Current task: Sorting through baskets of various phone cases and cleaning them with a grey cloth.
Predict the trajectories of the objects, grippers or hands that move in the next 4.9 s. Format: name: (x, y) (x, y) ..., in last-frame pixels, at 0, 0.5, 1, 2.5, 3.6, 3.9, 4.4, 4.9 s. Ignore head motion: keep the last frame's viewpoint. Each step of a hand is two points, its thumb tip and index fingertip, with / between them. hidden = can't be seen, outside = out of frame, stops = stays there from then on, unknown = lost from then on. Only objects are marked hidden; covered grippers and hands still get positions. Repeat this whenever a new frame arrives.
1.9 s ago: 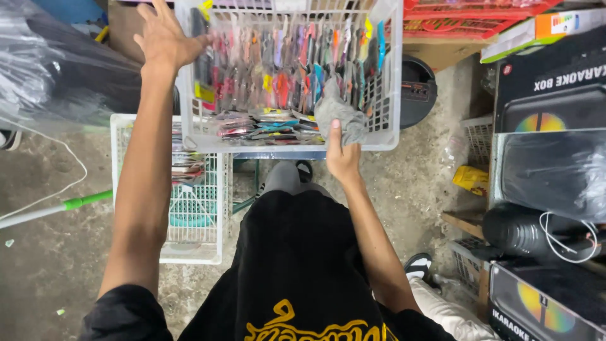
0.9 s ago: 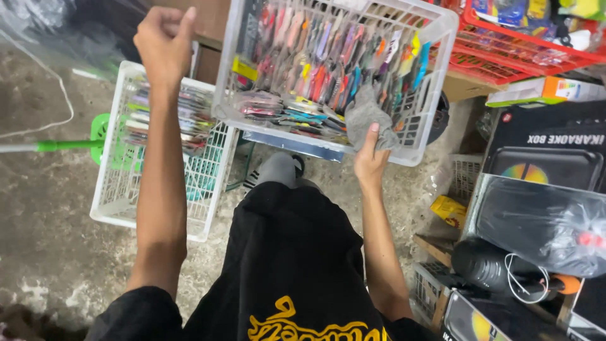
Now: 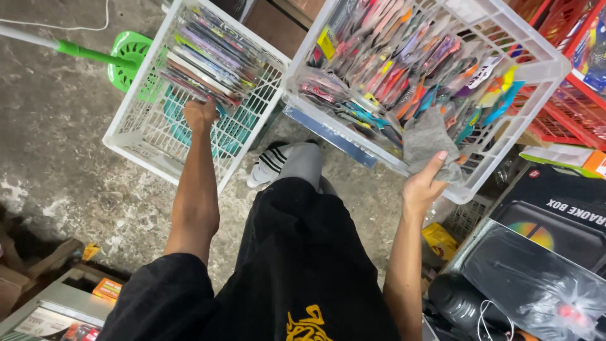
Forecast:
grey cloth: (431, 145) (437, 144) (416, 170) (440, 159) (407, 144) (411, 140) (414, 131) (424, 110)
maroon phone case in blue-topped packet: (194, 90) (196, 100) (423, 167) (450, 87) (450, 80) (458, 79) (441, 69) (444, 63)
left hand: (211, 95)/(212, 109) (192, 93)/(187, 99) (378, 107)/(392, 113) (419, 81)/(440, 93) (414, 68)/(442, 77) (408, 60)/(447, 73) (400, 71)/(425, 75) (395, 81)/(414, 77)
right hand: (443, 155)/(442, 147) (448, 151)/(442, 146) (417, 175)/(413, 156) (411, 155)/(439, 133) (371, 150)/(380, 136) (370, 149)/(381, 133) (372, 140)/(387, 125) (383, 117)/(390, 102)

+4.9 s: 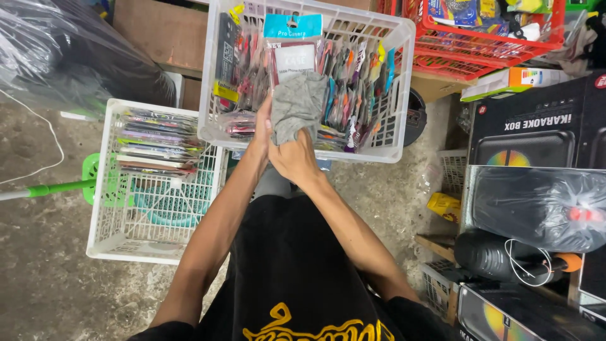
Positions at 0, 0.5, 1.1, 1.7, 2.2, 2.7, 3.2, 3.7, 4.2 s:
grey cloth: (297, 108) (295, 115) (295, 103) (285, 87) (274, 86) (306, 75) (316, 93) (325, 146) (325, 145)
maroon phone case in blue-topped packet: (294, 68) (285, 78) (287, 76) (289, 96) (293, 118) (284, 116) (288, 119) (288, 113) (286, 108)
left hand: (274, 98)/(291, 87) (255, 79)/(294, 74) (263, 86)/(284, 74) (260, 98)/(277, 77) (258, 94)/(286, 71) (246, 89)/(280, 67) (273, 85)/(297, 84) (265, 80)/(301, 74) (259, 76)/(300, 69)
right hand: (268, 129)/(269, 115) (268, 138)/(268, 123) (268, 130)/(268, 111) (253, 116)/(257, 109) (247, 110)/(252, 104) (282, 88)/(287, 63) (298, 118)/(299, 98) (309, 176)/(309, 157) (308, 163)/(307, 135)

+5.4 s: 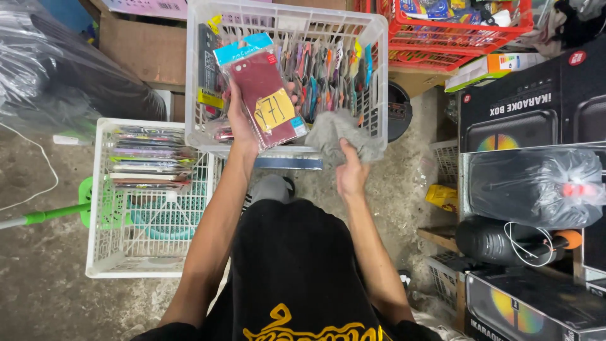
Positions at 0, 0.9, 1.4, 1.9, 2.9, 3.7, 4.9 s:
grey cloth: (343, 135) (302, 143) (286, 139) (275, 126) (260, 99) (264, 84) (308, 55)
maroon phone case in blue-topped packet: (262, 95) (262, 94) (260, 86) (256, 77) (249, 64) (259, 63) (286, 78)
left hand: (227, 81)/(275, 71) (234, 83)/(281, 76) (224, 81)/(277, 71) (238, 82)/(277, 73) (234, 82)/(277, 74) (232, 65)/(265, 51) (287, 91)/(284, 50)
right hand: (345, 142)/(347, 130) (278, 154)/(283, 144) (265, 163)/(265, 148) (254, 148)/(254, 128) (247, 135)/(238, 113) (246, 122)/(247, 118) (295, 59)/(287, 46)

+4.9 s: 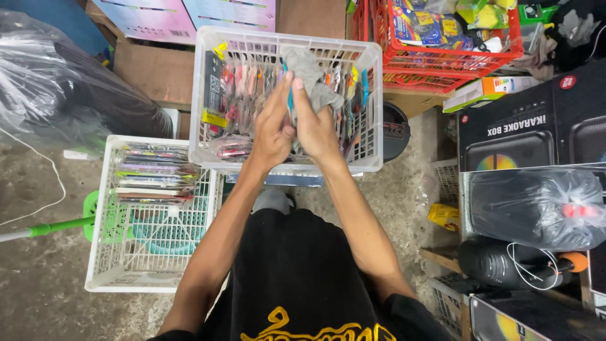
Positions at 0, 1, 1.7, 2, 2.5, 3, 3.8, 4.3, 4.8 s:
grey cloth: (311, 81) (301, 150) (314, 156) (321, 152) (320, 151) (315, 152) (316, 156) (311, 158) (306, 154)
maroon phone case in blue-topped packet: (290, 102) (259, 122) (290, 81) (232, 67) (220, 73) (227, 75) (217, 80) stops
clear dark-rimmed phone case in packet: hidden hidden hidden hidden hidden hidden (157, 210) (151, 215) (102, 215)
left hand: (291, 113)/(288, 77) (233, 84)/(261, 81) (287, 106)/(247, 63) (223, 79)/(212, 36) (212, 87)/(210, 56) (218, 74)/(209, 65) (162, 211)/(169, 217) (168, 215)/(165, 225) (87, 224)/(81, 220)
right hand: (298, 85)/(291, 72) (284, 176)/(280, 146) (311, 136)/(306, 150) (303, 140)/(303, 153) (303, 141)/(304, 152) (300, 144)/(299, 158) (301, 147)/(302, 156) (298, 148)/(298, 154) (291, 146)/(292, 153)

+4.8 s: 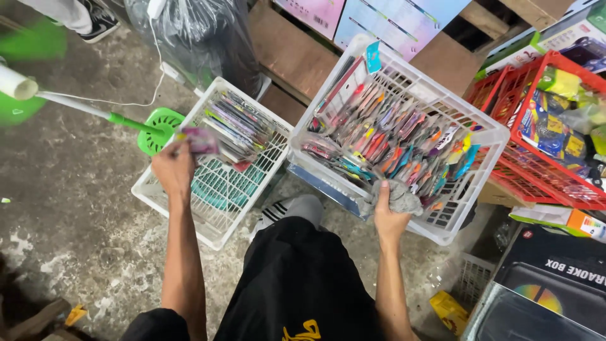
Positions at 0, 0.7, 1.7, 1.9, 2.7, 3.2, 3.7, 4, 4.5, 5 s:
grey cloth: (396, 198) (405, 208) (458, 219) (414, 204) (395, 202) (380, 197) (373, 192) (371, 189) (380, 177) (384, 163)
clear dark-rimmed phone case in packet: (197, 142) (416, 186) (388, 153) (390, 155) (384, 153) (384, 151) (387, 146) (384, 144) (386, 143) (389, 139)
left hand: (184, 142)/(180, 136) (401, 187)/(401, 164) (371, 131)/(407, 146) (374, 131)/(410, 147) (374, 133)/(406, 147) (374, 130)/(406, 143) (370, 126)/(404, 140) (353, 123)/(399, 140) (367, 129)/(400, 143) (369, 131)/(396, 146)
right hand: (387, 183)/(383, 189) (389, 193)/(399, 182) (445, 219)/(453, 208) (412, 211)/(415, 198) (378, 204)/(391, 183) (355, 204)/(356, 199) (344, 203)/(347, 197) (344, 201)/(347, 193) (350, 184)/(357, 173) (355, 170)/(364, 156)

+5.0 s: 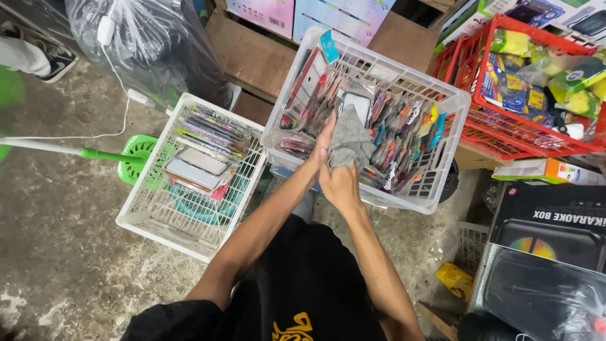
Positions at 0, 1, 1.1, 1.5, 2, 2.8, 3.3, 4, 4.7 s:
grey cloth: (349, 140) (377, 145) (385, 142) (391, 137) (392, 135) (417, 143) (420, 141) (450, 126) (365, 158)
clear dark-rimmed phone case in packet: (353, 117) (373, 122) (379, 122) (379, 131) (370, 143) (389, 158) (393, 157) (367, 161) (354, 133)
left hand: (332, 113)/(361, 122) (361, 107)/(385, 119) (363, 117)/(386, 123) (368, 123)/(387, 122) (368, 127)/(387, 125) (389, 151)/(405, 122) (400, 172)/(417, 133) (368, 127)/(388, 131) (352, 86)/(384, 109)
right hand: (323, 152)/(330, 137) (353, 156)/(365, 132) (364, 151)/(371, 132) (370, 146)/(372, 130) (374, 142)/(376, 126) (407, 141)/(399, 125) (430, 138)/(410, 120) (427, 135)/(430, 116) (350, 185)/(361, 153)

